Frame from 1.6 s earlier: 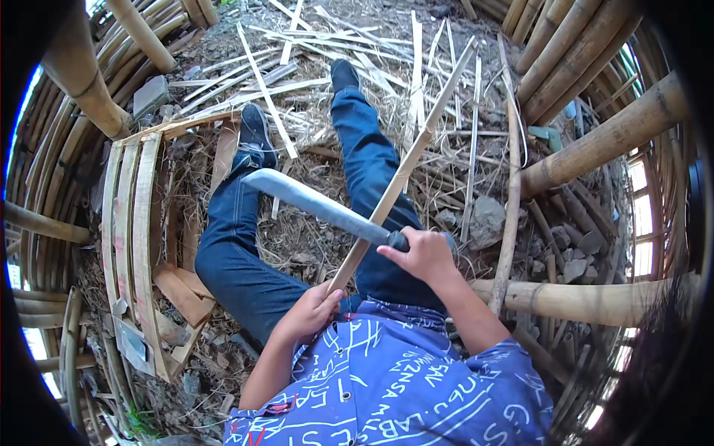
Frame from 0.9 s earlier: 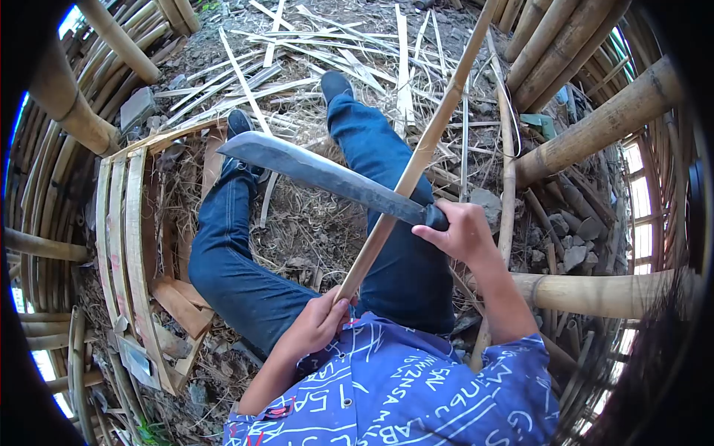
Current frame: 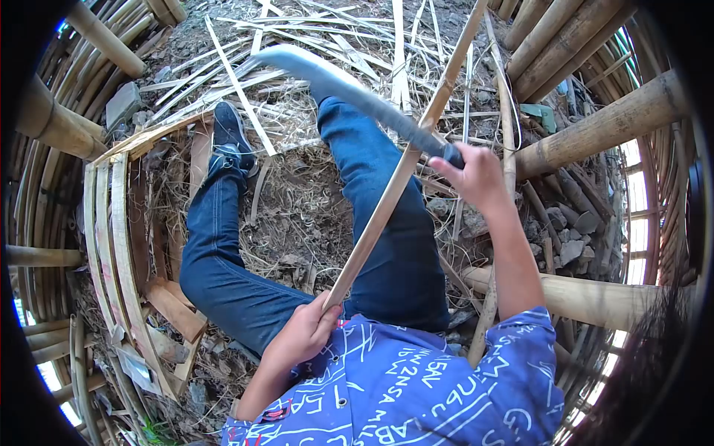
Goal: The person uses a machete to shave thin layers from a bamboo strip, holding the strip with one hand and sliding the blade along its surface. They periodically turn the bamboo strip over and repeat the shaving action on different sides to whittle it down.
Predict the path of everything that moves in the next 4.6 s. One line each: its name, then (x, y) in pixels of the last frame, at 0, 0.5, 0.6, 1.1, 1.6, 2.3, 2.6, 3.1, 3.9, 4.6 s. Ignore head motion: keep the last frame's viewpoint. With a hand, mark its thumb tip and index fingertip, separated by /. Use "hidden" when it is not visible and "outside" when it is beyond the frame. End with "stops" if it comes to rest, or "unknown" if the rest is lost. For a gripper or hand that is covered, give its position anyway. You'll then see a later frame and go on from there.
machete with black handle: (377, 109) (396, 69) (395, 69) (411, 78) (333, 169) (342, 178) (380, 115) (360, 150) (407, 92) (389, 107)
long bamboo strip: (411, 158) (409, 144) (407, 146) (410, 151) (405, 155) (417, 164) (413, 168) (415, 166) (419, 157) (422, 143)
left hand: (337, 307)/(337, 305) (338, 304)/(340, 307) (337, 304)/(339, 308) (339, 301)/(342, 302) (336, 300)/(338, 303) (346, 306)/(349, 313) (340, 310)/(343, 316) (348, 309)/(353, 318) stops
right hand: (426, 164)/(454, 163) (439, 117)/(466, 126) (437, 115)/(465, 124) (453, 143)/(470, 157) (390, 209)/(429, 195) (402, 211)/(433, 201) (426, 161)/(453, 167) (421, 194)/(444, 199) (448, 129)/(471, 140) (431, 147)/(457, 151)

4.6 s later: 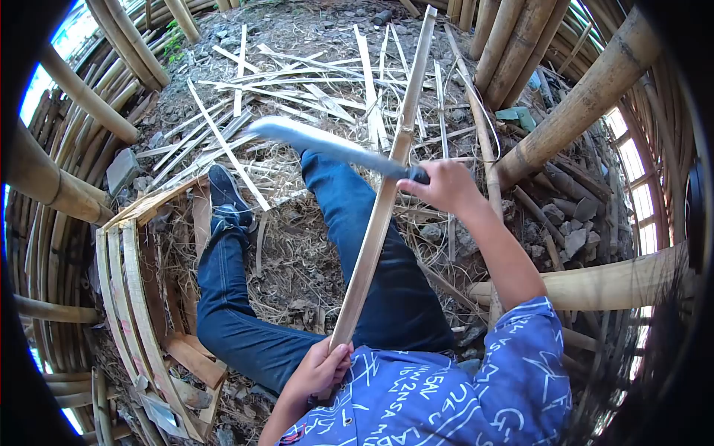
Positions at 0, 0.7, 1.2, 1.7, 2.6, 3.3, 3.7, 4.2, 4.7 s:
machete with black handle: (355, 154) (372, 142) (311, 297) (354, 186) (311, 295) (336, 208) (383, 129) (309, 284) (353, 190)
long bamboo strip: (390, 181) (403, 191) (398, 193) (396, 194) (389, 199) (386, 205) (390, 205) stops
left hand: (346, 343)/(351, 349) (340, 346)/(342, 343) (354, 327)/(349, 325) (348, 330)/(347, 331) (353, 320)/(358, 325) (348, 329)/(349, 332) (346, 345)/(347, 347) (355, 322)/(352, 322) (351, 328)/(348, 329)
right hand: (398, 183)/(426, 179) (418, 191)/(438, 202) (364, 319)/(398, 299) (401, 228)/(433, 222) (367, 316)/(401, 298) (391, 245)/(422, 231) (419, 162)/(446, 170) (367, 310)/(399, 295) (399, 234)/(429, 231)

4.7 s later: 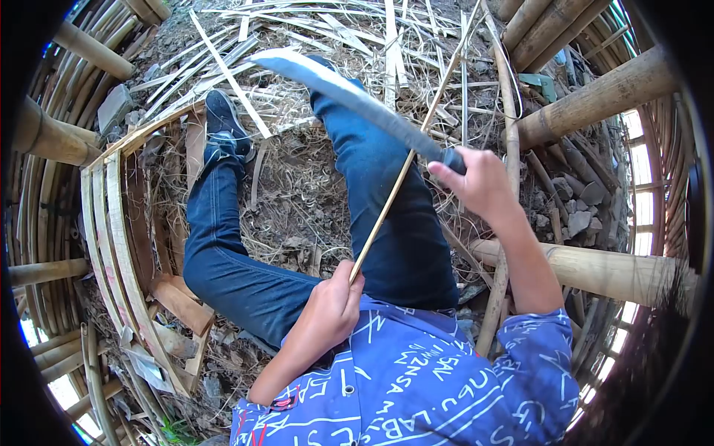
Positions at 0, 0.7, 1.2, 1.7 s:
machete with black handle: (377, 113) (376, 89) (315, 233) (426, 61)
left hand: (361, 274)/(355, 274) (359, 278)/(356, 278) (363, 265)/(359, 262) (352, 286)/(350, 284)
right hand: (427, 168)/(456, 172) (426, 150)/(444, 162) (382, 263)/(420, 242) (458, 103)/(479, 122)

